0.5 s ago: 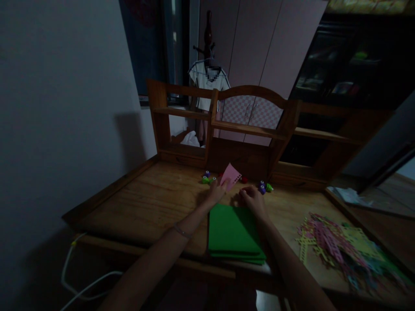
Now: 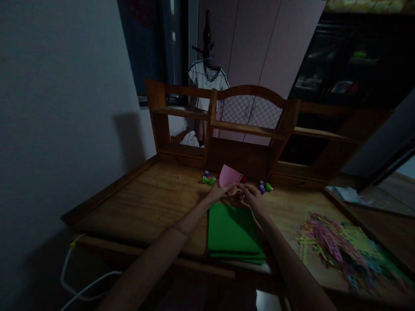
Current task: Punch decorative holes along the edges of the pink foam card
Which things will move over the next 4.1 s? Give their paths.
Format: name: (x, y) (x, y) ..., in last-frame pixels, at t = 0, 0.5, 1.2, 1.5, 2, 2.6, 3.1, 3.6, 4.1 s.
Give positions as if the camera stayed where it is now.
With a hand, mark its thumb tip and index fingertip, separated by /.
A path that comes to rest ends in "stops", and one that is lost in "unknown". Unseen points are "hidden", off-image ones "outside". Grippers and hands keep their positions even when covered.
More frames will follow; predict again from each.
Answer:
pink foam card: (230, 177) (231, 178) (238, 177) (239, 180) (239, 178) (241, 180) stops
left hand: (236, 185)/(232, 182) (236, 185)/(229, 175) (240, 187)/(241, 186) (240, 186)/(240, 185) stops

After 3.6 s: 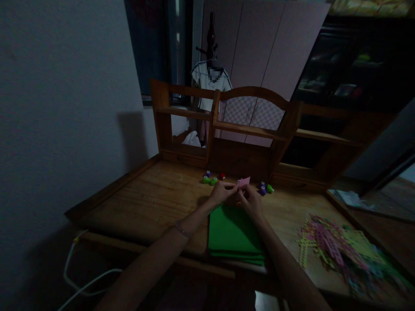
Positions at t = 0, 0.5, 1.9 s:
right hand: (240, 190)/(240, 193) (240, 190)/(239, 192) (260, 186)/(257, 192)

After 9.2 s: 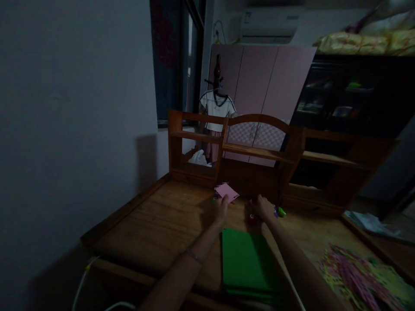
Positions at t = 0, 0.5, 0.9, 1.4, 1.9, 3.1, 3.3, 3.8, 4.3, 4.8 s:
pink foam card: (226, 193) (234, 192) (243, 194) (247, 195) (247, 194) (254, 201) stops
small red craft punch: (255, 202) (259, 199) (253, 209) (258, 205) (254, 208) (251, 210) stops
left hand: (227, 195)/(232, 201) (239, 199)/(240, 205) (241, 201)/(241, 210) (248, 207)/(246, 215) (246, 204)/(244, 213) (247, 207)/(248, 211) (247, 208)/(248, 211) (246, 209)/(249, 212) (248, 208)/(248, 215) (246, 205)/(246, 209)
right hand: (253, 202)/(258, 201) (257, 199)/(256, 197) (258, 208)/(253, 207) (263, 206)/(258, 205) (257, 209)/(253, 208) (251, 214)/(249, 212) (251, 213)/(250, 213) stops

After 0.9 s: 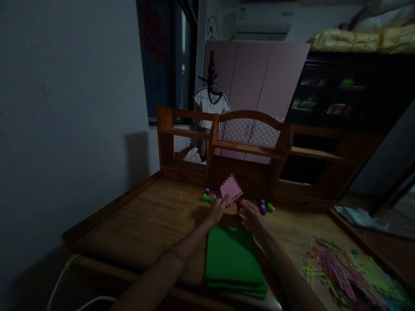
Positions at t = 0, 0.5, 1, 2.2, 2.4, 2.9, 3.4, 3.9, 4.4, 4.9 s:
pink foam card: (231, 189) (235, 190) (235, 190) (241, 196) (241, 196) (242, 197) (240, 196) stops
left hand: (229, 196)/(229, 206) (235, 202)/(234, 210) (233, 199)/(232, 208) (234, 202)/(236, 206) (234, 203)/(236, 206) (234, 204)/(237, 207) (235, 203)/(236, 210) (233, 200)/(234, 204) (233, 200)/(233, 207) (236, 201)/(237, 208)
right hand: (244, 203)/(241, 202) (249, 200)/(245, 200) (243, 203)/(240, 203) (237, 209)/(237, 207) (237, 208)/(237, 208) stops

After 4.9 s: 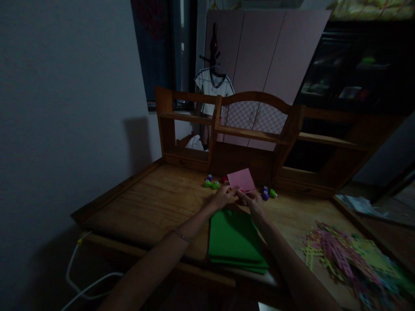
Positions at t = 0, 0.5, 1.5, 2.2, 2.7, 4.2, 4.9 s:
pink foam card: (241, 181) (241, 181) (240, 179) (238, 177) (232, 176) (236, 173) (242, 178)
left hand: (238, 186)/(239, 193) (234, 184)/(234, 191) (234, 184)/(234, 191) (233, 182)/(233, 189) (230, 180)/(231, 187) (230, 179)/(230, 184) (234, 183)/(234, 187)
right hand: (240, 192)/(238, 195) (236, 193)/(237, 200) (240, 191)/(238, 192) (244, 189)/(243, 188) (252, 186)/(248, 188) (237, 194)/(235, 190) (237, 194)/(235, 191)

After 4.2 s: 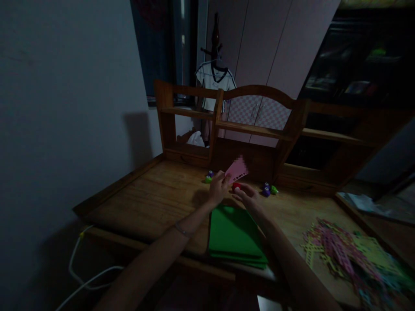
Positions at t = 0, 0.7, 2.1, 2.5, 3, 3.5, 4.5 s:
pink foam card: (237, 169) (243, 174) (245, 178) (244, 178) (244, 179) (245, 177) (241, 176)
left hand: (230, 175)/(231, 180) (235, 179)/(235, 183) (237, 181)/(236, 189) (236, 181)/(235, 189) (236, 182)/(234, 190) (236, 180)/(238, 185) (237, 179)/(235, 191)
right hand: (237, 190)/(236, 186) (237, 190)/(236, 187) (236, 191)/(236, 193) stops

